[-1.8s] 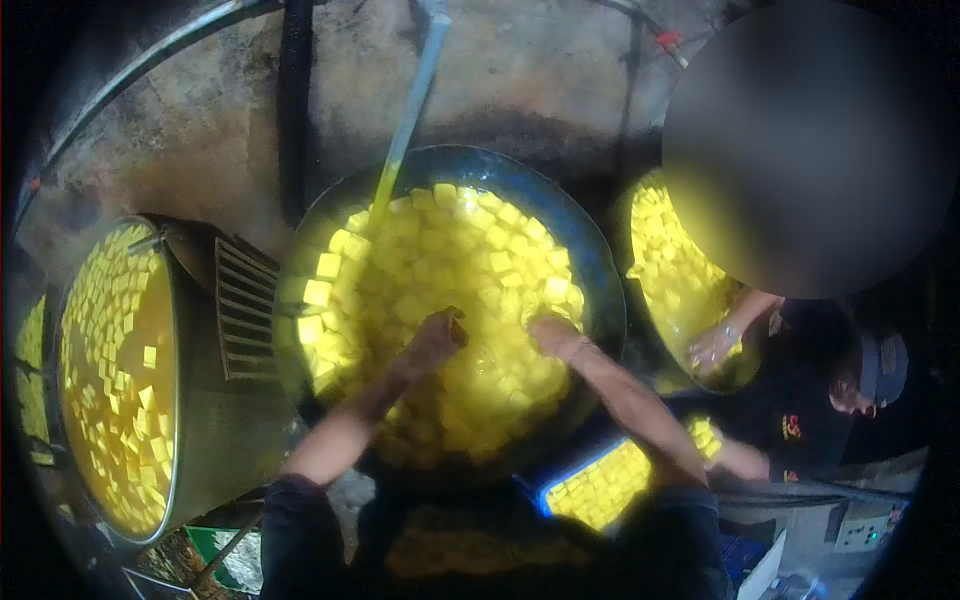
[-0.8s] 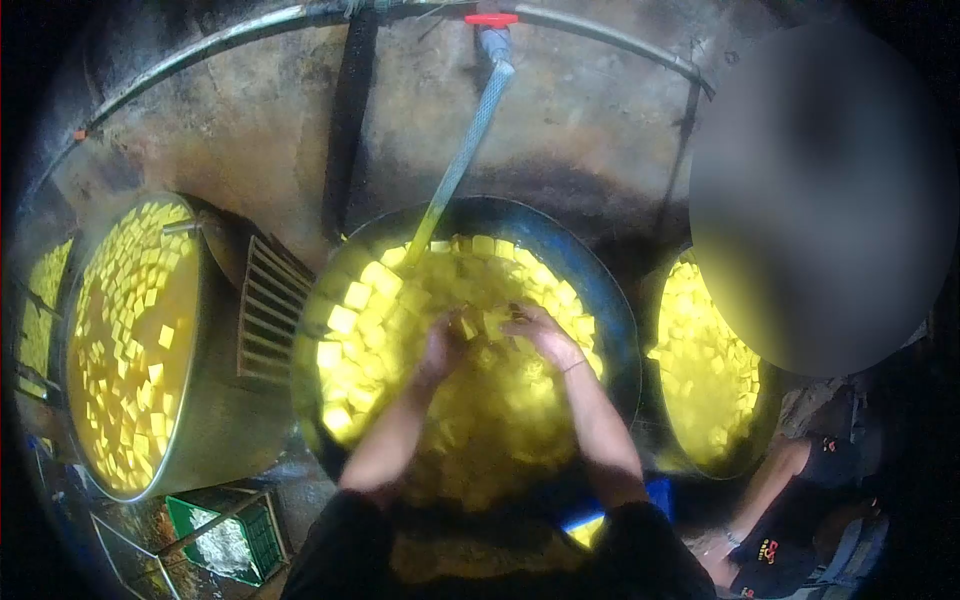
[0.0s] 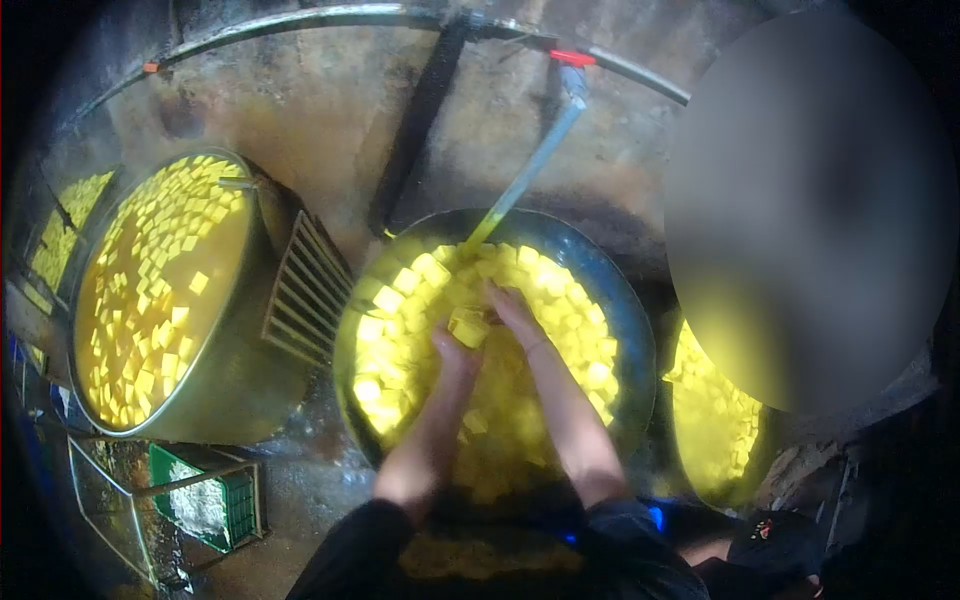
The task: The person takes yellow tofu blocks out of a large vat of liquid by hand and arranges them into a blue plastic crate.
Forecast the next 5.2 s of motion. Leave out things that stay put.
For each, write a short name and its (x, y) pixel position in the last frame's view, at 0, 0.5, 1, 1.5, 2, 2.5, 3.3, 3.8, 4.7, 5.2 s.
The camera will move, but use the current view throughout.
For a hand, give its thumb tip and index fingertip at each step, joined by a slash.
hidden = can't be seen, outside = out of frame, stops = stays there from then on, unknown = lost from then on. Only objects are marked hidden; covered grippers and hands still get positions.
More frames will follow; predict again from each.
handful of yellow tofu blocks: (468, 325) (423, 306) (593, 411) (603, 598) hidden hidden hidden hidden hidden hidden
handful of yellow tofu blocks: hidden hidden hidden hidden hidden hidden hidden (489, 324) (487, 332) (451, 324)
left hand: (447, 311)/(463, 299) (404, 293)/(422, 280) (593, 372)/(615, 382) (630, 554)/(624, 566) (666, 487)/(661, 476) (499, 445)/(501, 436) (494, 346)/(505, 331) (491, 335)/(501, 322) (472, 319)/(488, 308) (438, 306)/(448, 295)
right hand: (477, 292)/(480, 294) (476, 308)/(472, 295) (587, 440)/(618, 371) (618, 595)/(607, 589) (538, 580)/(554, 586) (580, 435)/(594, 420) (529, 311)/(533, 305) (528, 307)/(529, 294) (486, 319)/(491, 296) (521, 301)/(521, 297)

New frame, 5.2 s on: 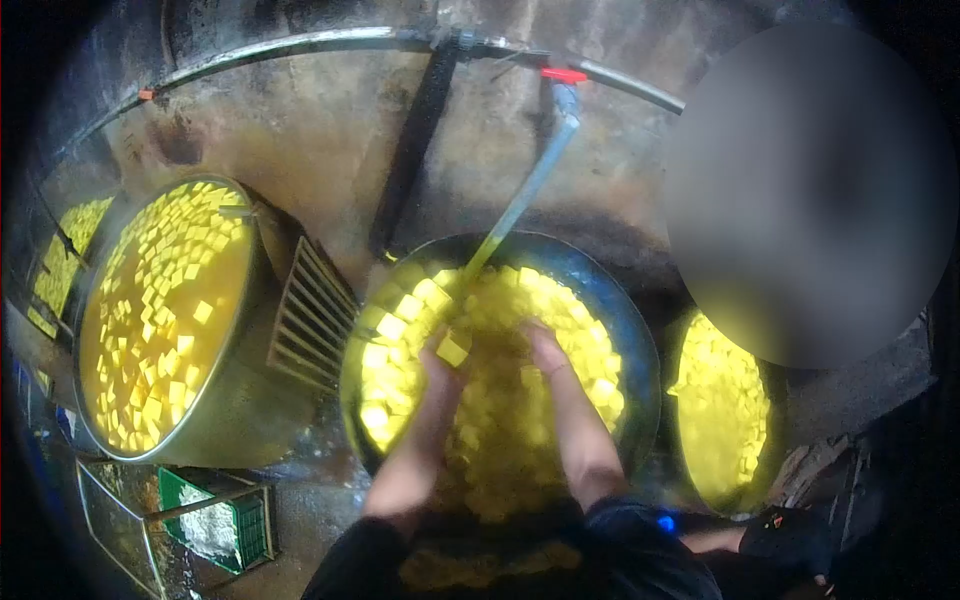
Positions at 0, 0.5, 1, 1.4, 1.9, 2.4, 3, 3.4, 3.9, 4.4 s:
handful of yellow tofu blocks: (453, 348) (550, 394) (676, 572) hidden hidden hidden hidden hidden hidden hidden
handful of yellow tofu blocks: hidden hidden hidden hidden hidden hidden hidden (486, 347) (505, 357) (441, 339)
left hand: (439, 331)/(449, 320) (535, 366)/(552, 365) (691, 518)/(676, 526) (674, 504)/(670, 499) (563, 453)/(570, 439) (528, 468)/(539, 458) (512, 400)/(519, 395) (495, 351)/(499, 344) (497, 342)/(508, 342) (427, 324)/(439, 315)
right hand: (521, 321)/(521, 317) (546, 418)/(563, 383) (670, 569)/(672, 553) (574, 554)/(578, 558) (618, 537)/(629, 539) (547, 423)/(546, 415) (516, 326)/(533, 325) (521, 324)/(520, 317) (507, 355)/(515, 348) (465, 327)/(478, 318)

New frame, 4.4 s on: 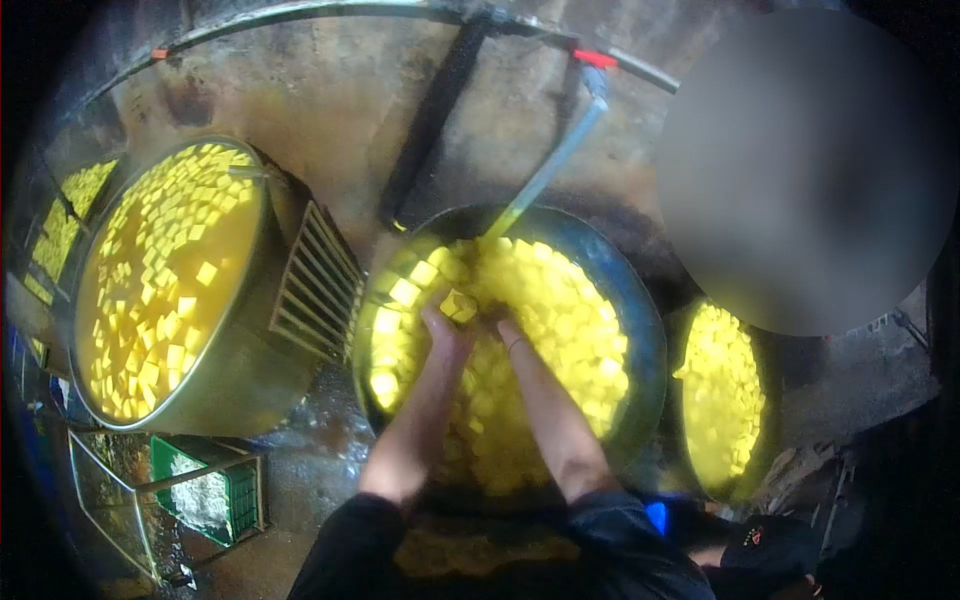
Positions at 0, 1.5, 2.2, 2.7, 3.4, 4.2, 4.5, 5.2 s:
handful of yellow tofu blocks: (458, 306) (598, 584) hidden hidden hidden hidden hidden hidden
handful of yellow tofu blocks: hidden hidden hidden hidden hidden (524, 318) (495, 315) (543, 344)
left hand: (445, 289)/(457, 281) (651, 524)/(637, 519) (533, 431)/(536, 420) (530, 401)/(535, 385) (538, 328)/(543, 317) (512, 302)/(526, 301) (481, 298)/(497, 292) (527, 321)/(543, 320)
right hand: (479, 297)/(492, 288) (595, 574)/(594, 583) (642, 489)/(652, 482) (547, 389)/(548, 371) (563, 295)/(570, 284) (521, 316)/(529, 296) (487, 281)/(491, 267) (551, 357)/(567, 334)

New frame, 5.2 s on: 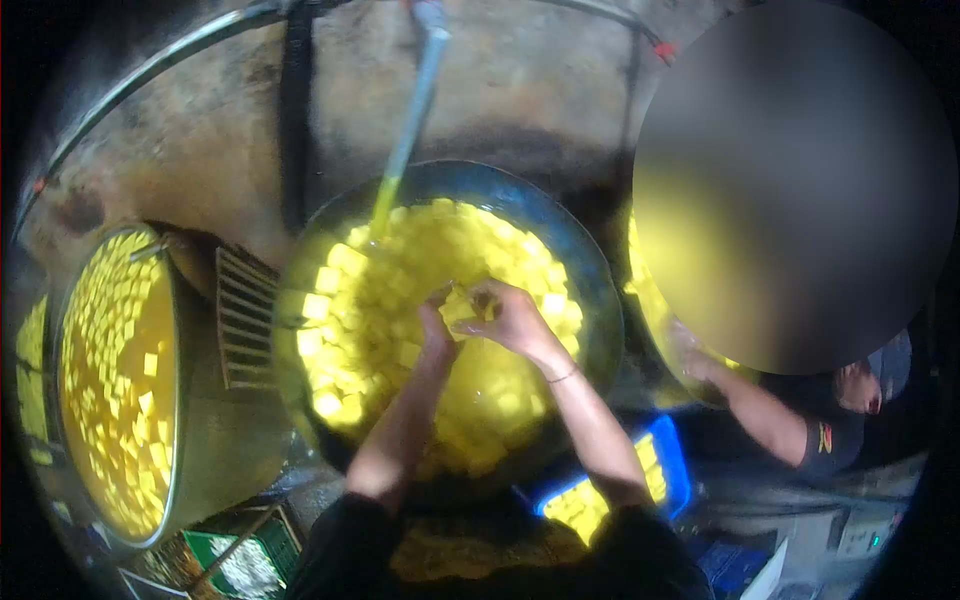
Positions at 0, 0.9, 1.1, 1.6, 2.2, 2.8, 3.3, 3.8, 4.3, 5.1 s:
handful of yellow tofu blocks: (461, 310) (625, 472) hidden hidden hidden hidden hidden hidden hidden hidden
handful of yellow tofu blocks: hidden hidden hidden hidden hidden hidden (437, 290) (450, 301) (349, 306) (601, 378)
left hand: (441, 289)/(458, 282) (669, 411)/(663, 404) (664, 402)/(657, 394) (517, 391)/(519, 374) (493, 372)/(493, 350) (471, 323)/(474, 311) (427, 282)/(436, 275) (430, 285)/(446, 275) (325, 290)/(334, 275) (587, 325)/(615, 334)
right hand: (466, 326)/(477, 294) (618, 465)/(617, 470) (589, 470)/(597, 472) (643, 435)/(653, 427) (525, 351)/(517, 331) (438, 242)/(446, 237) (489, 272)/(482, 261) (436, 290)/(440, 278) (405, 298)/(407, 285) (588, 420)/(603, 354)

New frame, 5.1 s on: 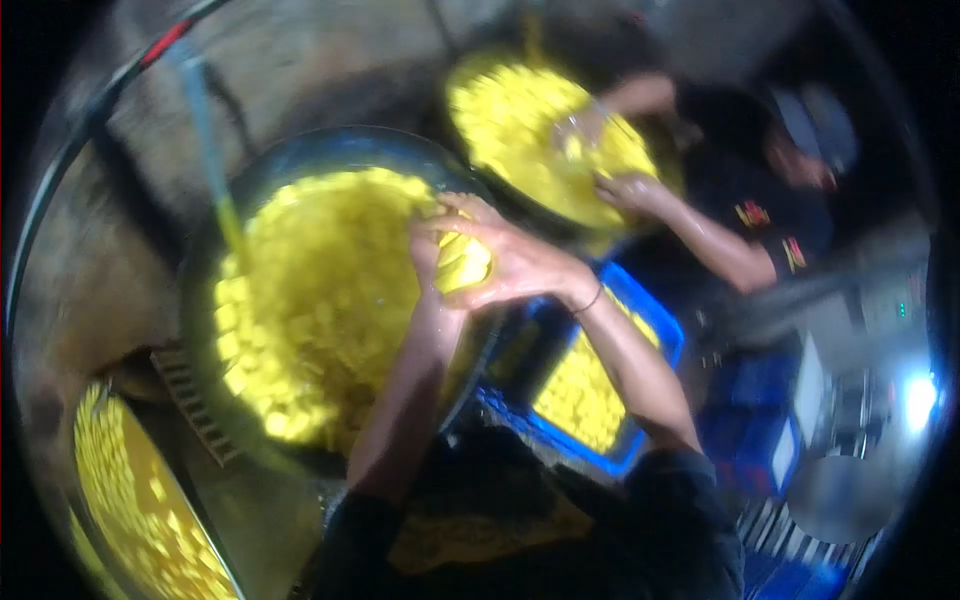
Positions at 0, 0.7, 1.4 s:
handful of yellow tofu blocks: (462, 259) (628, 376) hidden
left hand: (425, 217)/(461, 209) (623, 413)/(623, 396) (566, 354)/(568, 339)
right hand: (462, 309)/(437, 234) (640, 365)/(647, 373) (590, 362)/(599, 353)

